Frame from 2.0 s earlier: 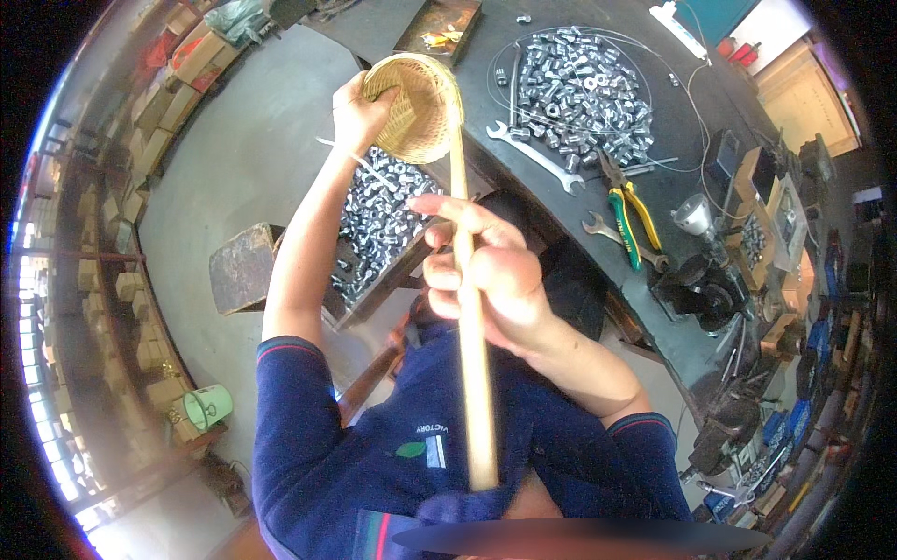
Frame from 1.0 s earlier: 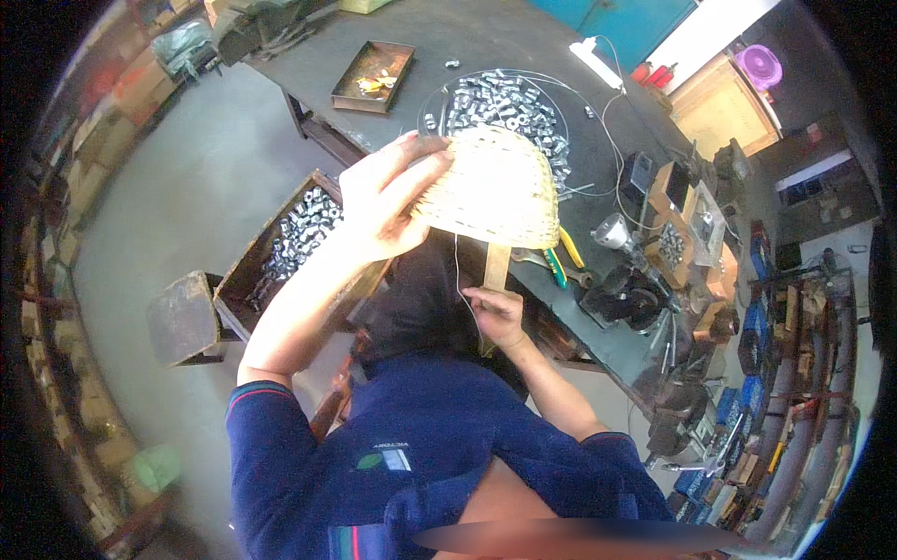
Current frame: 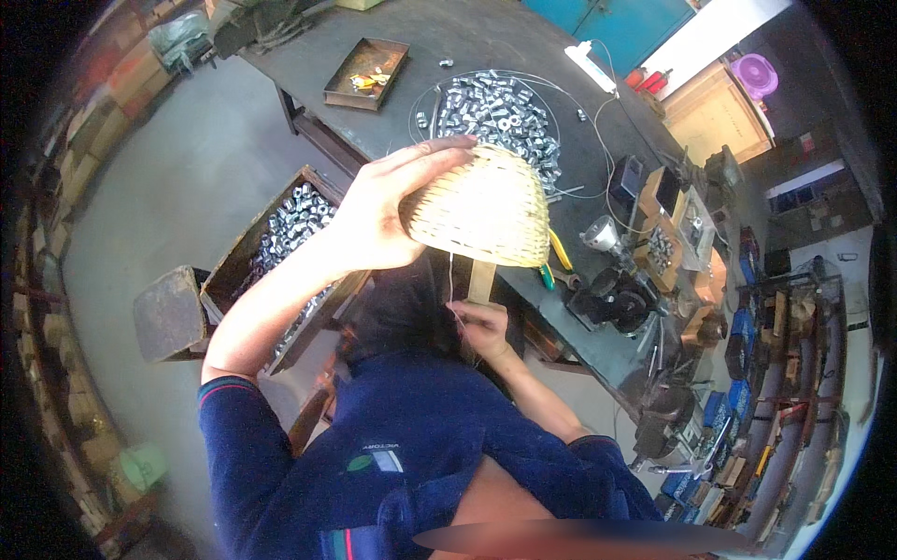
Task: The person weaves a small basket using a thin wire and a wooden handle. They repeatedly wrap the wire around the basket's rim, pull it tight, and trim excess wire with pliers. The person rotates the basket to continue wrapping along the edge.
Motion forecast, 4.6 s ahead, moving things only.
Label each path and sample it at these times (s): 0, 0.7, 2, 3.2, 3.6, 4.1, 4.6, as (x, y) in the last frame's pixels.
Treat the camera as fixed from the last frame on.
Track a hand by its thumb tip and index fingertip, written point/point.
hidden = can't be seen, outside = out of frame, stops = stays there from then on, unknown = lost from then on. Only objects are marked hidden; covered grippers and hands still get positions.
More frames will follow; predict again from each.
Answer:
woven bamboo basket with long handle: (481, 207) (516, 236) (498, 212) (493, 189) (482, 192) (484, 195) (450, 153)
thin metal wire: (451, 287) (480, 313) (453, 294) (447, 287) (441, 295) (432, 306) (422, 319)
left hand: (450, 219)/(471, 155) (490, 250)/(524, 178) (471, 235)/(514, 178) (473, 222)/(515, 149) (461, 222)/(497, 153) (466, 228)/(493, 156) (437, 160)/(423, 94)
right hand: (466, 323)/(450, 303) (475, 330)/(462, 311) (467, 328)/(450, 312) (463, 322)/(450, 306) (461, 315)/(447, 311) (466, 321)/(448, 317) (448, 307)/(443, 277)

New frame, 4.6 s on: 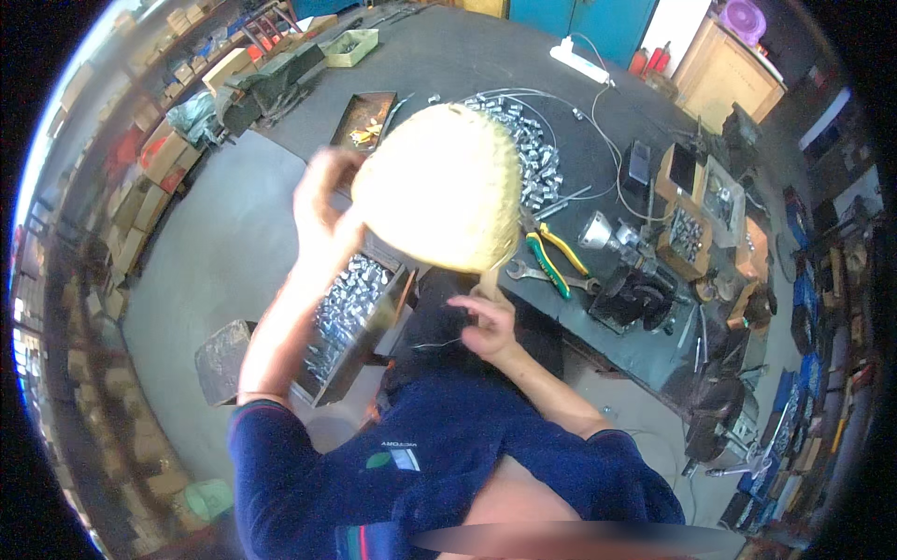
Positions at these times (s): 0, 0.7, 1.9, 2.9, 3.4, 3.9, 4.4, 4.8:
woven bamboo basket with long handle: (440, 188) (510, 211) (443, 315) (486, 341) (500, 349) (499, 350) (505, 354) (510, 359)
green and yellow pliers: (545, 249) (545, 249) hidden (520, 414) (525, 413) (529, 407) stops
thin metal wire: (440, 343) hidden (367, 278) (435, 298) (456, 309) (451, 311) (445, 312) (441, 314)
left hand: (399, 201)/(374, 149) (358, 298)/(378, 264) (416, 335)/(454, 293) (467, 362)/(489, 334) (482, 377)/(503, 358) (479, 373)/(502, 353) (485, 380)/(506, 360) (492, 386)/(511, 370)
right hand: (464, 330)/(456, 302) (469, 307)/(464, 290) (550, 307)/(548, 294) (579, 449)/(539, 439) (560, 437)/(537, 444) (579, 452)/(545, 449) (566, 449)/(540, 451) (557, 447)/(536, 449)

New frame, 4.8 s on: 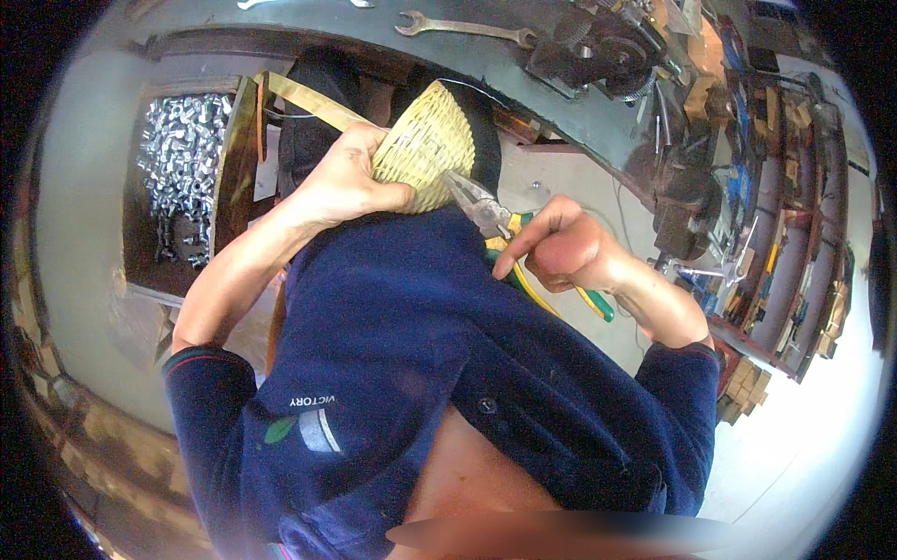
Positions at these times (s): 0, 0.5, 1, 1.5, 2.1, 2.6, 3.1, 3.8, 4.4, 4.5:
woven bamboo basket with long handle: (426, 148) (427, 150) (428, 148) (424, 127) outside outside outside outside outside outside
green and yellow pliers: (507, 232) (508, 213) (509, 204) (489, 190) (461, 114) (552, 82) (460, 38) (371, 21) (367, 29) (377, 2)
thin metal wire: (301, 116) (297, 117) (296, 121) (302, 113) (187, 39) (322, 54) (333, 67) (358, 179) (303, 173) (310, 156)
left hand: (411, 194)/(431, 163) (408, 197)/(422, 172) (413, 198)/(429, 176) (420, 179)/(435, 154) (441, 7)/outside outside outside outside outside outside
right hand: (533, 266)/(503, 274) (572, 232)/(506, 250) (544, 198)/(516, 233) (522, 221)/(514, 239) (612, 209)/(481, 195) (610, 189)/(492, 155) (498, 134)/(402, 109) (501, 75)/(403, 105) (410, 124)/(372, 134) (399, 94)/(359, 110)

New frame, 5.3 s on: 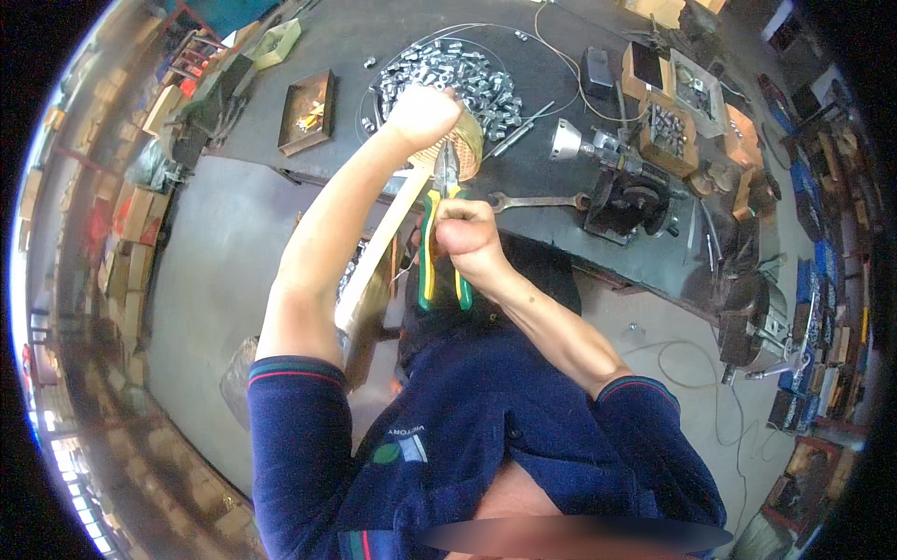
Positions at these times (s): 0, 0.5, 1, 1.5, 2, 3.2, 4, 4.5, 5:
woven bamboo basket with long handle: (451, 144) (454, 146) (430, 130) (340, 94) (385, 90) (513, 139) (528, 255) (521, 263) (515, 272)
green and yellow pliers: (444, 213) (441, 220) (449, 213) (530, 155) (530, 182) stops
thin metal wire: hidden hidden hidden (383, 166) (407, 202) (493, 41) (547, 182) (541, 203) (528, 209)
left hand: (447, 113)/(447, 109) (442, 116)/(448, 109) (416, 96)/(416, 92) (316, 67)/(318, 62) (349, 75)/(350, 54) (468, 122)/(485, 73) (501, 234)/(520, 207) (473, 253)/(483, 232) (494, 290)/(499, 261)
right hand: (432, 229)/(435, 239) (421, 237)/(416, 244) (437, 228)/(437, 237) (513, 197)/(526, 189) (434, 233)/(401, 197) outside (606, 123)/(555, 129) (622, 149)/(552, 139) (606, 163)/(542, 148)

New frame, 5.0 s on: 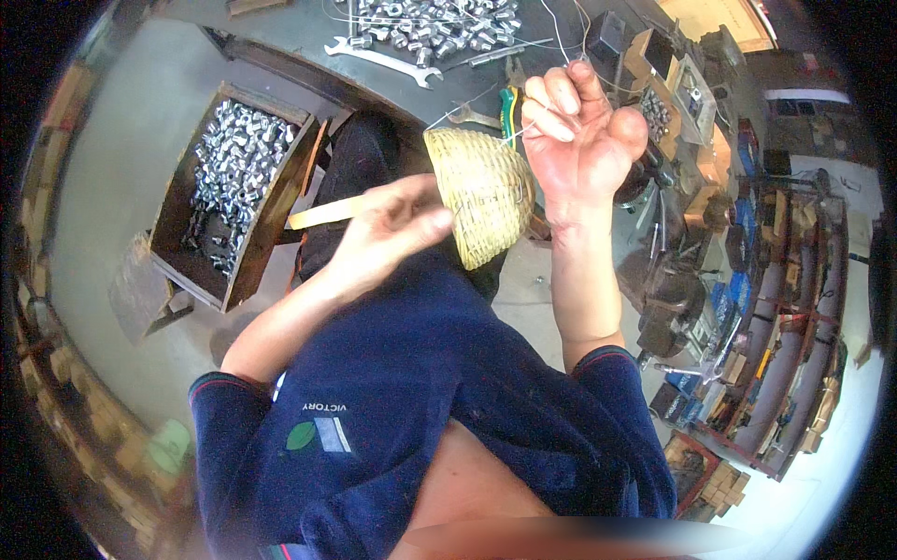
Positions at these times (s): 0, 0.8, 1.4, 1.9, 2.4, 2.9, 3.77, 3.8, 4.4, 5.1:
woven bamboo basket with long handle: (479, 196) (463, 219) (459, 218) (461, 221) (458, 221) (459, 221) (462, 225) (461, 225) (465, 228) (467, 238)
thin metal wire: (533, 127) (526, 155) (519, 157) (438, 150) (460, 150) (466, 161) (478, 176) (480, 177) (473, 169) (433, 167)
left hand: (450, 211)/(460, 177) (438, 225)/(460, 202) (414, 184)/(441, 201) (414, 183)/(444, 207) (413, 185)/(448, 207) (416, 186)/(449, 205) (429, 199)/(449, 212) (430, 199)/(450, 212) (435, 201)/(454, 214) (439, 206)/(448, 225)
right hand: (649, 119)/(580, 69) (577, 175)/(577, 152) (670, 143)/(560, 173) (531, 135)/(516, 150) (553, 117)/(557, 143) (573, 133)/(562, 161) (548, 188)/(567, 184) (552, 189)/(567, 184) (577, 172)/(549, 172) (496, 219)/(509, 199)

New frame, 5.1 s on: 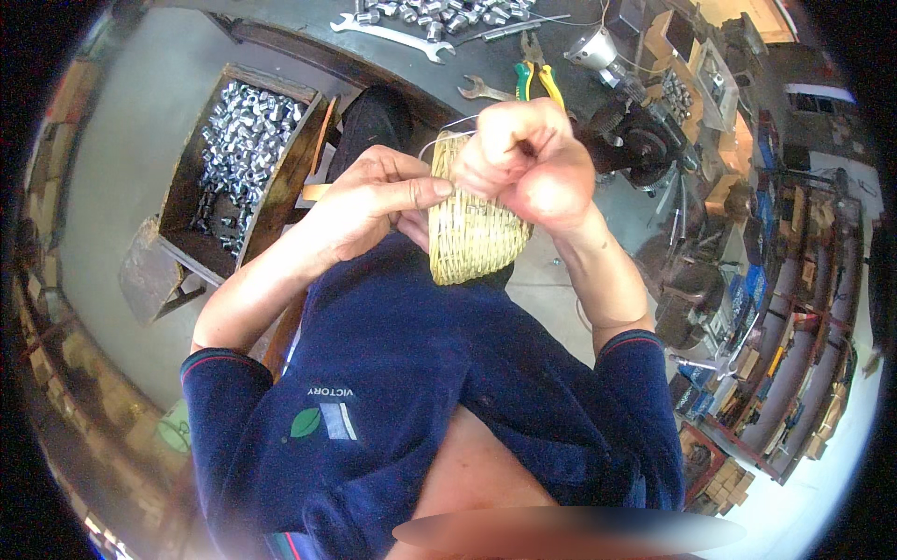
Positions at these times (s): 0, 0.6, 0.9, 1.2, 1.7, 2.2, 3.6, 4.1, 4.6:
woven bamboo basket with long handle: (476, 217) (476, 209) (477, 205) (472, 215) (476, 209) (481, 208) (488, 206) (490, 206) (495, 212)
thin metal wire: (437, 140) (419, 133) (430, 132) (413, 190) (422, 134) (441, 135) (446, 170) (459, 175) (453, 176)
left hand: (446, 183)/(456, 203) (424, 170)/(461, 182) (444, 187)/(468, 186) (454, 204)/(467, 189) (458, 190)/(478, 174) (467, 185)/(485, 177) (409, 171)/(431, 149) (464, 185)/(483, 186) (427, 173)/(439, 168)
right hand: (505, 196)/(521, 175) (485, 162)/(519, 153) (506, 161)/(532, 146) (453, 221)/(494, 195) (457, 176)/(495, 160) (478, 185)/(508, 170) (488, 241)/(471, 165) (480, 241)/(461, 179) (486, 244)/(473, 187)

